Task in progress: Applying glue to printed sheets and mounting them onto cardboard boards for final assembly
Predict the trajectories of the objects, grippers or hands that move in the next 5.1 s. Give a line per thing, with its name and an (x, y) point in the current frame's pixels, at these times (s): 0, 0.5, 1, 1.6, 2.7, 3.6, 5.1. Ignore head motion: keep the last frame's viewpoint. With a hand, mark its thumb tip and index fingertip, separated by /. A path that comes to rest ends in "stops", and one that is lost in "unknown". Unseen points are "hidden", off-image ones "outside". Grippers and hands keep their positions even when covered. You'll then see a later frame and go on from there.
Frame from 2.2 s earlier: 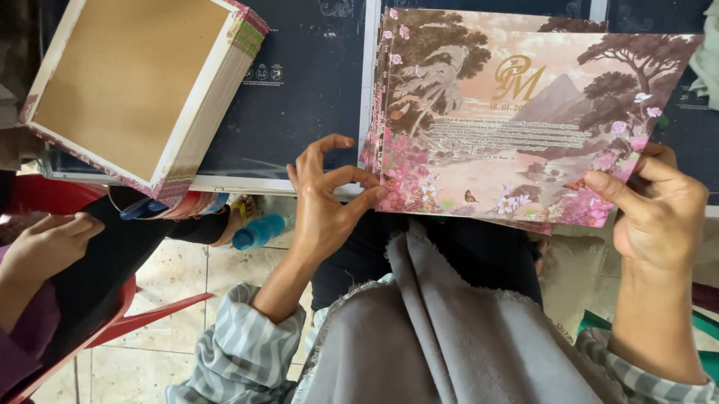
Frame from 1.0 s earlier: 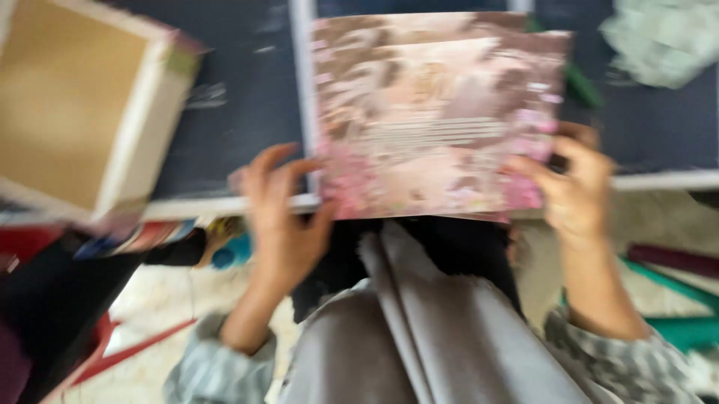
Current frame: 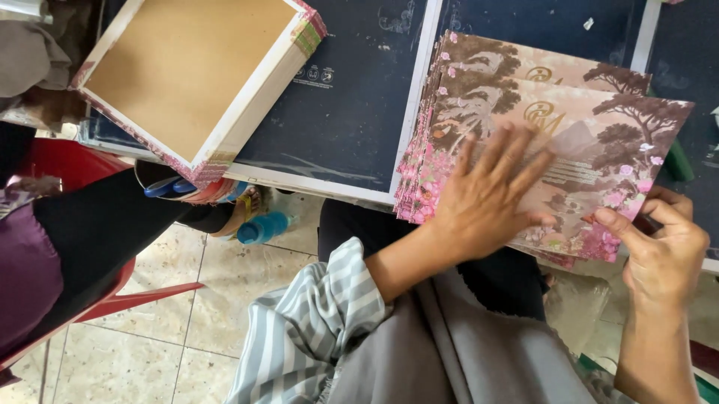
pink landscape printed sheet: (550, 163) (545, 163) (506, 159) (501, 152) (505, 160) stops
pink landscape printed sheet: hidden (215, 46) (215, 46) (215, 46) (215, 46) (215, 46) (198, 42)
green stick: (679, 160) (679, 160) (679, 160) (679, 160) (561, 215) (684, 84) (704, 120)
left hand: (554, 223)/(548, 143) (538, 168)/(529, 96) (535, 165)/(527, 96) (537, 167)/(537, 98) (542, 166)/(542, 97) (396, 108)/(403, 82) (300, 76)/(292, 63)
right hand: (599, 207)/(623, 198) (601, 210)/(622, 208) (616, 231)/(646, 202) (633, 222)/(659, 195) (605, 211)/(603, 203) (691, 98)/outside outside

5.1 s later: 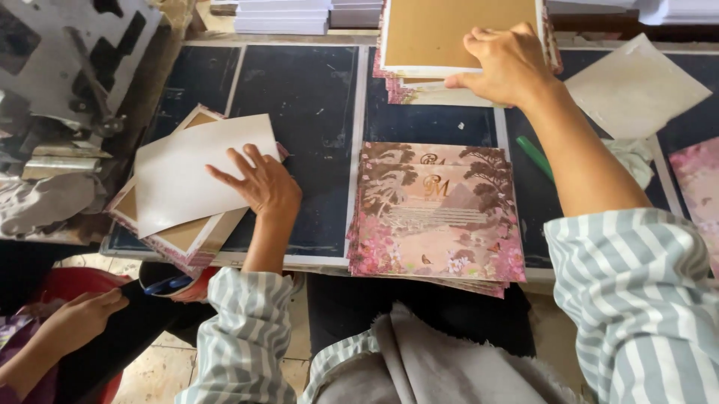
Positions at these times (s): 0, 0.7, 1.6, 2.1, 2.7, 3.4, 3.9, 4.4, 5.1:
pink landscape printed sheet: (206, 174) (186, 169) (460, 169) (457, 208) (433, 215) (463, 216) (459, 216) (436, 204) (438, 201)
brown board with white border: (461, 34) (458, 63) (440, 252) hidden hidden hidden hidden hidden hidden
left hand: (278, 182)/(272, 174) (211, 158)/(204, 169) (370, 214)/(361, 221) (369, 245)/(363, 249) (371, 253)/(363, 253) (442, 260)/(433, 208) (445, 212)/(414, 164) (462, 233)/(452, 187) (476, 233)/(475, 187)
right hand: (443, 85)/(467, 41) (531, 56)/(512, 69) (529, 214)/(533, 204) (528, 238)/(540, 238) (516, 245)/(529, 243) (519, 244)/(532, 236) (535, 247)/(549, 243) (517, 235)/(523, 212) (518, 226)/(520, 206)

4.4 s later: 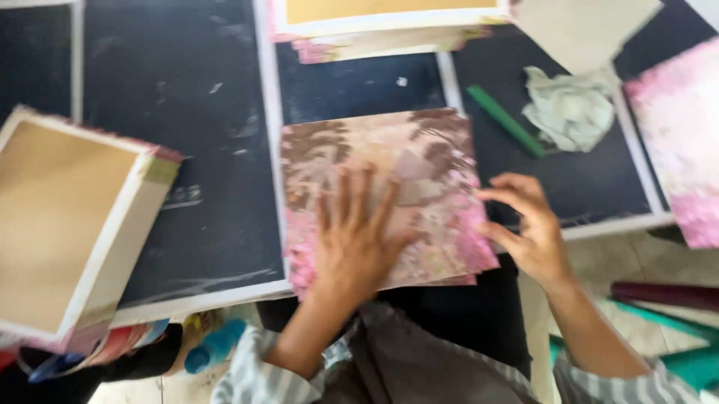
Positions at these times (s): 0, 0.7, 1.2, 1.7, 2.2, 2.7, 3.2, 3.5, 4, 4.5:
pink landscape printed sheet: hidden (94, 201) (94, 201) (94, 201) (94, 201) (94, 201) (94, 201) (52, 212) (66, 105) (331, 109)
brown board with white border: (388, 9) (388, 9) (388, 9) (388, 9) (388, 9) (388, 9) (388, 9) outside (396, 189) (394, 221)
green stick: (506, 120) (506, 120) (471, 191) (369, 242) (568, 102) (392, 141) (599, 84) (441, 36) (445, 252) (513, 166)
crumpled pale cloth: (571, 107) (571, 107) (571, 107) (571, 107) (565, 97) (383, 113) (545, 119) stops
left hand: (416, 235)/(397, 184) (433, 233)/(424, 177) (452, 291)/(450, 258) (448, 292)/(442, 269) (375, 235)/(356, 196) (309, 222)/(296, 166) (266, 173)/(243, 156) (186, 192)/(134, 198) (103, 178)/(85, 224) (209, 231)/(197, 238)
right hand: (478, 226)/(481, 197) (478, 215)/(477, 189) (497, 192)/(497, 185) (408, 213)/(381, 213) (529, 111)/(557, 86) (364, 136)/(366, 111) (570, 76)/(622, 16) (433, 6)/outside (433, 249)/(429, 208) (467, 176)/(468, 161)

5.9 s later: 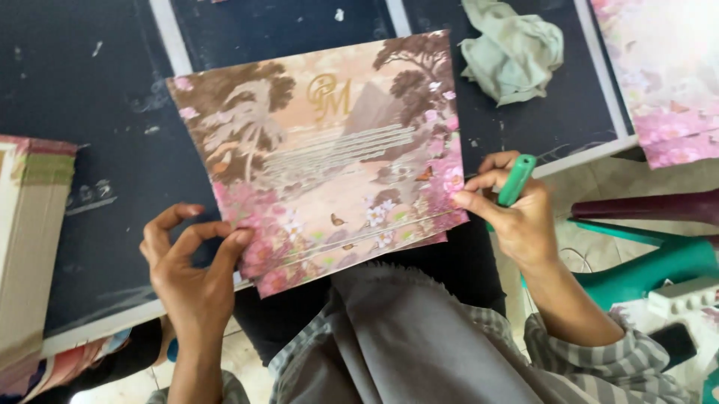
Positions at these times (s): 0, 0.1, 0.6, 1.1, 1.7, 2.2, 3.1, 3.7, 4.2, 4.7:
pink landscape printed sheet: hidden hidden hidden hidden outside outside outside hidden (335, 85) (341, 174)
brown board with white border: hidden hidden hidden outside outside outside outside (314, 205) (314, 205) hidden
green stick: (513, 185) (513, 185) (504, 187) (510, 181) outside outside outside (415, 132) (562, 144) hidden
left hand: (249, 230)/(235, 232) (249, 231)/(234, 233) (250, 215)/(241, 192) (335, 141)/(310, 75) (319, 137)/(294, 86) (111, 93)/(19, 93) outside unknown
right hand: (457, 195)/(467, 190) (457, 196)/(466, 193) (458, 194)/(468, 188) (468, 191)/(478, 183) outside outside outside (385, 132)/(347, 117) (515, 114)/(534, 110) unknown

